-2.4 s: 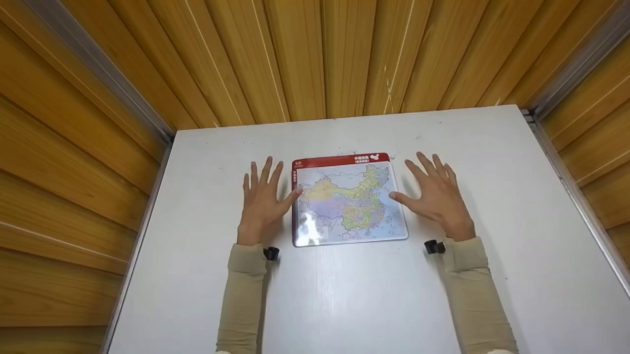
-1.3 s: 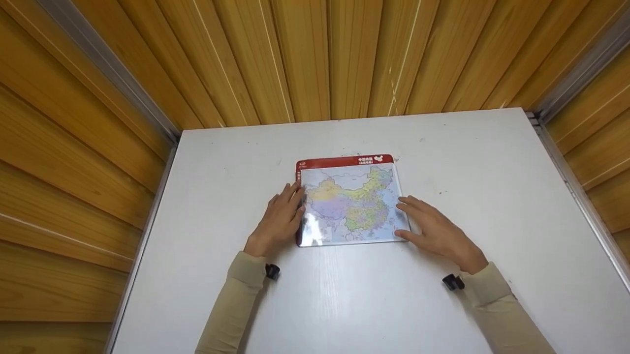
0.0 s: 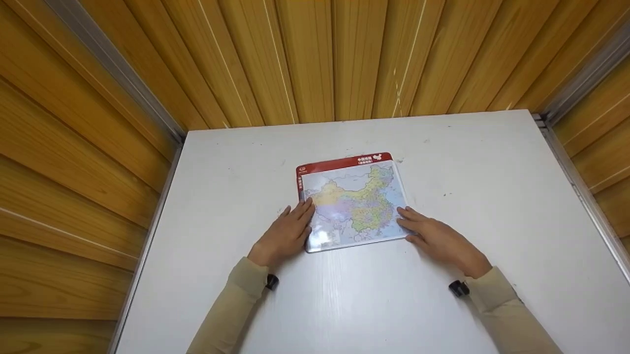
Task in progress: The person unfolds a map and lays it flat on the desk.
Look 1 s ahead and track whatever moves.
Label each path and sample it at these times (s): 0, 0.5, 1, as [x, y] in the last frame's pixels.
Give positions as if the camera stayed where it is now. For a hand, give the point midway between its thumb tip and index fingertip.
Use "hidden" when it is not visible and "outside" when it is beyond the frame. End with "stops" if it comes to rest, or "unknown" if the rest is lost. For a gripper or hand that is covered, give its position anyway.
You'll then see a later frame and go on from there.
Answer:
left hand: [318, 220] [324, 234] [330, 246]
right hand: [408, 232] [416, 224] [418, 214]

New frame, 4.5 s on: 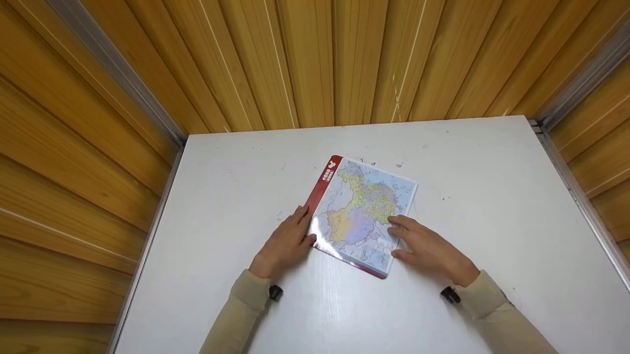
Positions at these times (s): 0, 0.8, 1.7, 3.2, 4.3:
left hand: [318, 225] [321, 237] stops
right hand: [397, 244] [395, 229] [390, 218] [348, 249] [354, 248]

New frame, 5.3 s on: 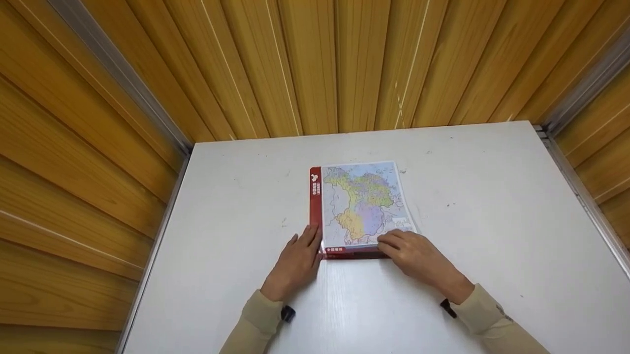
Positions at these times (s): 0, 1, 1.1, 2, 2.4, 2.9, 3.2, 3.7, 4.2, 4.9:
folding laminated map of China: [362, 208] [370, 206] [369, 207] [364, 209] [355, 212] [368, 208] [363, 208] [354, 206] [349, 205] [359, 210]
left hand: [327, 244] [327, 244] [324, 246] [311, 253] [291, 258] [291, 258] [277, 262] [263, 263] [255, 263] unknown
right hand: [386, 250] [417, 233] [416, 233] [436, 225] [433, 224] [458, 222] [457, 223] [459, 222] [462, 222] [480, 234]

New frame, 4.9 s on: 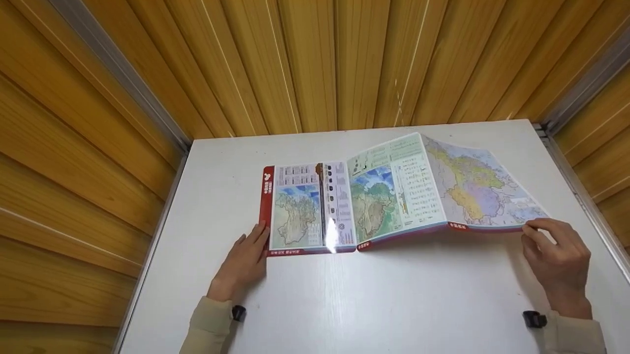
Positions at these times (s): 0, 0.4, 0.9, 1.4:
right hand: [530, 230] [537, 237] stops

